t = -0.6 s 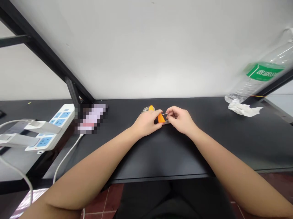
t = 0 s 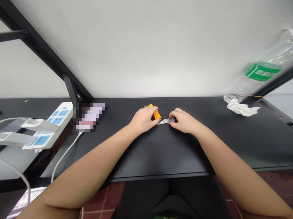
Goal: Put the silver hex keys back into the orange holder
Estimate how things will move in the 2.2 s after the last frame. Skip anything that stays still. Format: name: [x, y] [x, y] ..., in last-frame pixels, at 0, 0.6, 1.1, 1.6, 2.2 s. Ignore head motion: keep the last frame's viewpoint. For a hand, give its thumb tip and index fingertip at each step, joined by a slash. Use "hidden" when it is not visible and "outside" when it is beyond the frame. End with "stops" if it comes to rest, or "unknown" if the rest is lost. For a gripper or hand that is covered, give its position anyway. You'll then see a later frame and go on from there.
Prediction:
orange hex key holder: [157, 115] [163, 119] [158, 114] [160, 116] [164, 118]
small silver hex key: [165, 114] [166, 115] [172, 113] hidden hidden
left hand: [159, 119]/[158, 110] [164, 124]/[163, 115] [160, 121]/[158, 111] [161, 122]/[161, 112] [165, 124]/[165, 114]
right hand: [171, 123]/[170, 121] [167, 118]/[165, 118] [179, 115]/[174, 114] [174, 116]/[169, 116] [168, 117]/[166, 115]

